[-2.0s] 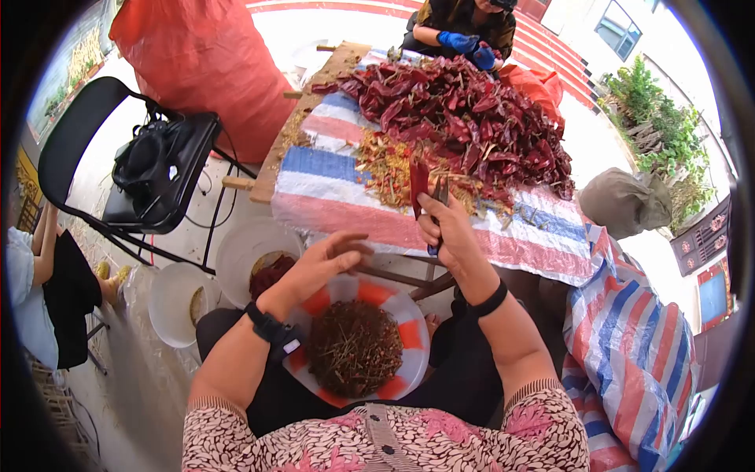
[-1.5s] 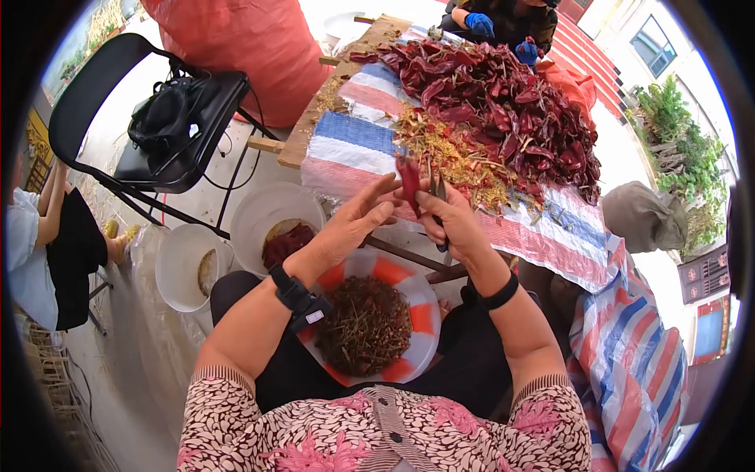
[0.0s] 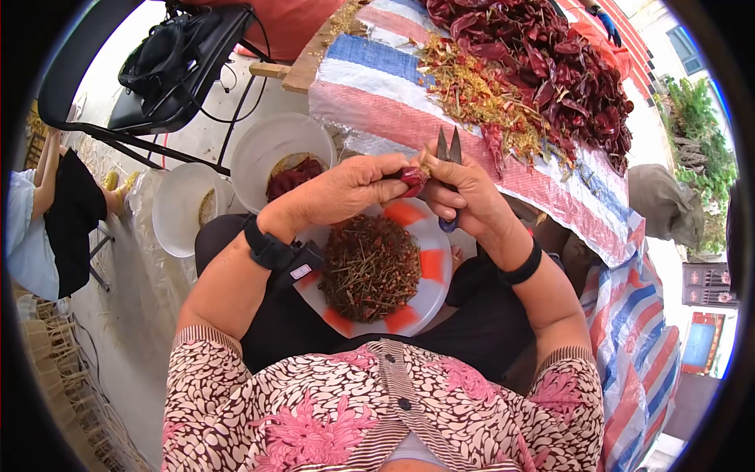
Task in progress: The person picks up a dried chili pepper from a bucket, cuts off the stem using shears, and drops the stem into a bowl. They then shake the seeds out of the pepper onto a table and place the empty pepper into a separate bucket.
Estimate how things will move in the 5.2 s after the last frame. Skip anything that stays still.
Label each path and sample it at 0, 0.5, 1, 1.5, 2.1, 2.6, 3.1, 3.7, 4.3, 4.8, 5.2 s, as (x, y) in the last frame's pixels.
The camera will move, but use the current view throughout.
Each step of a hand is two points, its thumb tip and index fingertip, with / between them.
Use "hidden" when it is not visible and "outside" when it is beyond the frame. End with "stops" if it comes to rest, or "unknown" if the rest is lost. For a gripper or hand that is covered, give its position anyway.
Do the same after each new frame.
small shears with blue handle: (448, 171) (443, 173) (430, 178) (427, 211) (507, 154) (462, 178) (462, 163) (442, 175) (440, 174) (438, 181) (419, 237)
dried red chili pepper: (410, 179) (405, 185) (401, 191) (357, 196) hidden hidden hidden hidden hidden hidden hidden
dried red chili pepper: (493, 146) (493, 146) (493, 146) (493, 146) (494, 142) (419, 163) (403, 159) (391, 169) (389, 182) (381, 193) (329, 163)
left hand: (406, 190)/(422, 183) (401, 186)/(408, 193) (401, 188)/(410, 193) (356, 200)/(364, 192) (328, 204)/(335, 188) (399, 176)/(416, 147) (404, 170)/(419, 165) (393, 158)/(405, 152) (384, 170)/(383, 170) (375, 177)/(383, 180) (323, 160)/(331, 150)
right hand: (432, 156)/(427, 160) (423, 166)/(420, 171) (410, 172)/(413, 174) (405, 228)/(416, 221) (500, 155)/(515, 147) (434, 175)/(433, 166) (429, 162)/(426, 145) (413, 165)/(414, 156) (422, 158)/(412, 165) (436, 166)/(427, 179) (399, 262)/(405, 254)

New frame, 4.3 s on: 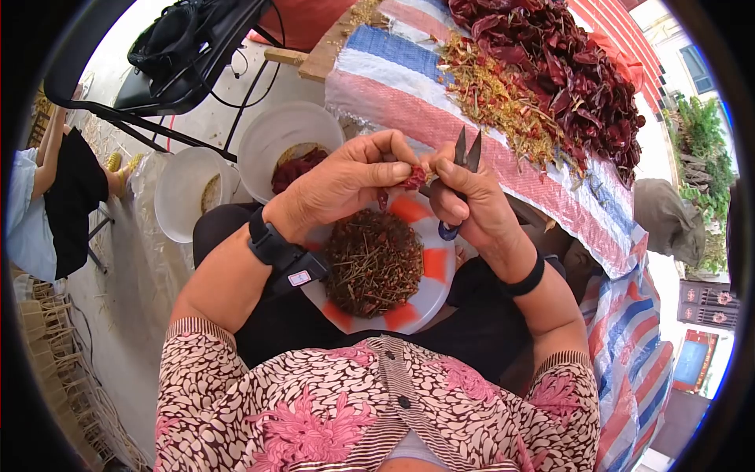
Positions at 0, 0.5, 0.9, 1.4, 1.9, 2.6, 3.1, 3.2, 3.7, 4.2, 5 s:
small shears with blue handle: (461, 175) (460, 182) (432, 237) (426, 233) (529, 190) (616, 151) (492, 168) (478, 169) (465, 165) (467, 170) (453, 176)
dried red chili pepper: (408, 179) (401, 190) (345, 155) hidden hidden hidden hidden hidden hidden hidden hidden
dried red chili pepper: hidden hidden hidden hidden hidden (593, 129) (439, 157) (429, 148) (417, 164) (418, 160) (411, 178)
left hand: (406, 166)/(404, 166) (398, 173)/(404, 177) (341, 152)/(349, 142) (294, 136)/(291, 109) (353, 188)/(355, 175) (392, 211)/(398, 198) (436, 174)/(450, 150) (434, 166)/(446, 146) (406, 176)/(415, 160) (414, 166)/(397, 146) (402, 167)/(400, 180)
right hand: (445, 157)/(434, 164) (459, 166)/(448, 179) (411, 261)/(416, 253) (415, 244)/(410, 241) (585, 132)/(582, 124) (605, 131)/(599, 131) (470, 161)/(465, 158) (451, 163)/(448, 160) (435, 166)/(432, 160) (441, 159)/(435, 160) (430, 166)/(421, 172)

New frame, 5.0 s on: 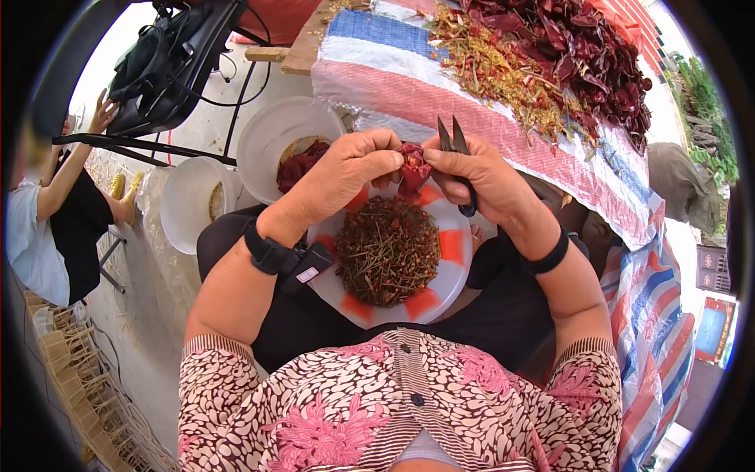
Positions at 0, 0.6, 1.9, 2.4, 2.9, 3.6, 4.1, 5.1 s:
small shears with blue handle: (458, 159) hidden (521, 134) (487, 126) (475, 129) (457, 134) (458, 137) hidden
dried red chili pepper: (412, 166) (325, 144) hidden hidden hidden hidden hidden hidden
dried red chili pepper: hidden hidden (474, 85) (411, 118) (399, 121) (402, 147) (394, 152) hidden
left hand: (400, 156)/(400, 169) (322, 143)/(313, 148) (416, 146)/(430, 119) (414, 132)/(428, 117) (415, 132)/(419, 120) (413, 161)/(421, 161) (401, 172)/(406, 174) (328, 193)/(339, 173)
right hand: (431, 152)/(422, 158) (540, 87)/(537, 77) (500, 116)/(493, 106) (442, 125)/(437, 98) (421, 134)/(416, 126) (433, 112)/(430, 124) (443, 123)/(437, 136) (557, 66)/(566, 68)

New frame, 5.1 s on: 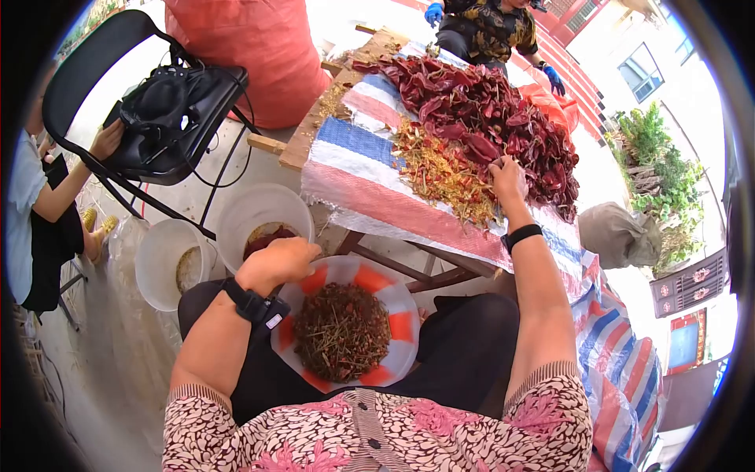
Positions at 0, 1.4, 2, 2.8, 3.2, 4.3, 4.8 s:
small shears with blue handle: hidden (416, 284) (418, 303) (406, 334) (403, 329) (392, 315) (402, 345)
dried red chili pepper: (483, 149) (383, 253) (391, 272) (378, 282) (378, 278) (377, 277) (379, 284)
left hand: (306, 271)/(314, 256) (379, 280)/(383, 274) (385, 301)/(382, 302) (366, 322)/(376, 315) (363, 320)/(380, 307) (372, 307)/(372, 303) (372, 315)/(372, 311)
right hand: (490, 165)/(498, 165) (390, 276)/(392, 272) (399, 283)/(401, 286) (419, 300)/(406, 306) (396, 320)/(396, 324) (385, 327)/(403, 318) (390, 316)/(388, 332)

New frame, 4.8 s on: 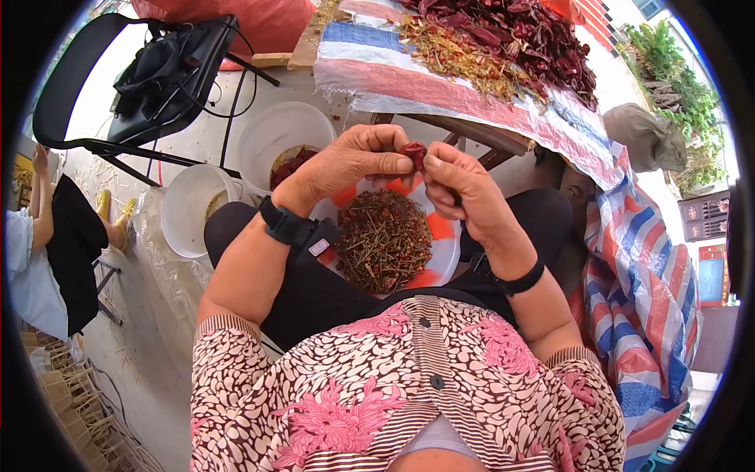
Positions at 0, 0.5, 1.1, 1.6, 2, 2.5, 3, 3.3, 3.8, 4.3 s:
small shears with blue handle: (449, 189) (441, 172) (431, 183) (438, 223) (439, 211) (412, 220) (416, 215) (418, 211) hidden hidden
dried red chili pepper: (412, 156) (415, 161) (410, 180) (405, 208) (399, 208) (297, 149) hidden hidden hidden hidden
dried red chili pepper: hidden hidden hidden hidden hidden hidden hidden hidden (485, 35) (491, 9)
left hand: (411, 162)/(410, 160) (406, 162)/(417, 166) (413, 182)/(423, 190) (406, 205)/(406, 219) (398, 202)/(396, 219) (293, 147)/(289, 127) (316, 160)/(316, 142) (325, 163)/(323, 149) (333, 179)/(336, 165) (368, 150)/(378, 129)
right hand: (431, 156)/(431, 177) (422, 176)/(429, 175) (413, 191)/(430, 185) (427, 197)/(424, 220) (448, 184)/(431, 214) (404, 229)/(416, 214) (413, 232)/(416, 213) (416, 223)/(406, 193) (505, 44)/(511, 43) (499, 34)/(502, 39)

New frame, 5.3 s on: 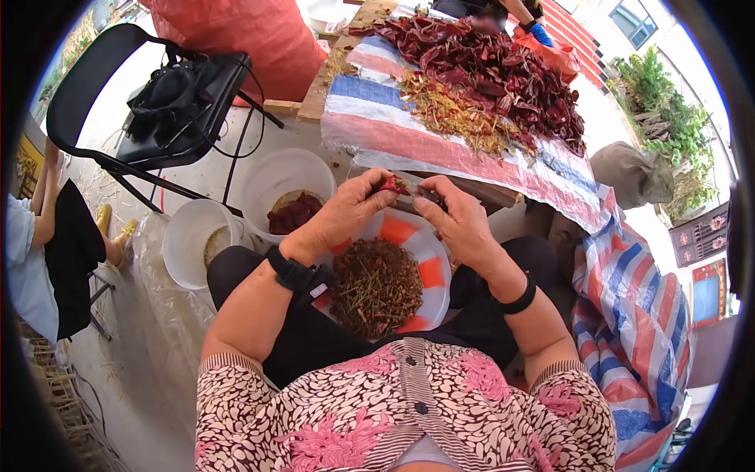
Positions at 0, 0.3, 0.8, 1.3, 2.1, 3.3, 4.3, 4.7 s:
small shears with blue handle: (429, 196) (421, 197) (419, 196) (436, 224) (443, 224) hidden (442, 223) (502, 172)
dried red chili pepper: (390, 184) (390, 190) (400, 195) (403, 204) (407, 217) hidden hidden hidden
dried red chili pepper: hidden hidden hidden hidden hidden hidden (399, 190) (321, 186)
left hand: (393, 197)/(399, 186) (394, 196)/(402, 192) (397, 193)/(408, 200) (401, 197)/(411, 207) (403, 212)/(409, 219) (337, 217)/(340, 199) (390, 187)/(406, 168) (305, 192)/(311, 182)
right hand: (419, 203)/(424, 194) (415, 207)/(420, 190) (417, 209)/(426, 187) (427, 203)/(419, 218) (420, 207)/(421, 205) (507, 118)/(504, 113) (432, 184)/(405, 182) (491, 144)/(482, 143)

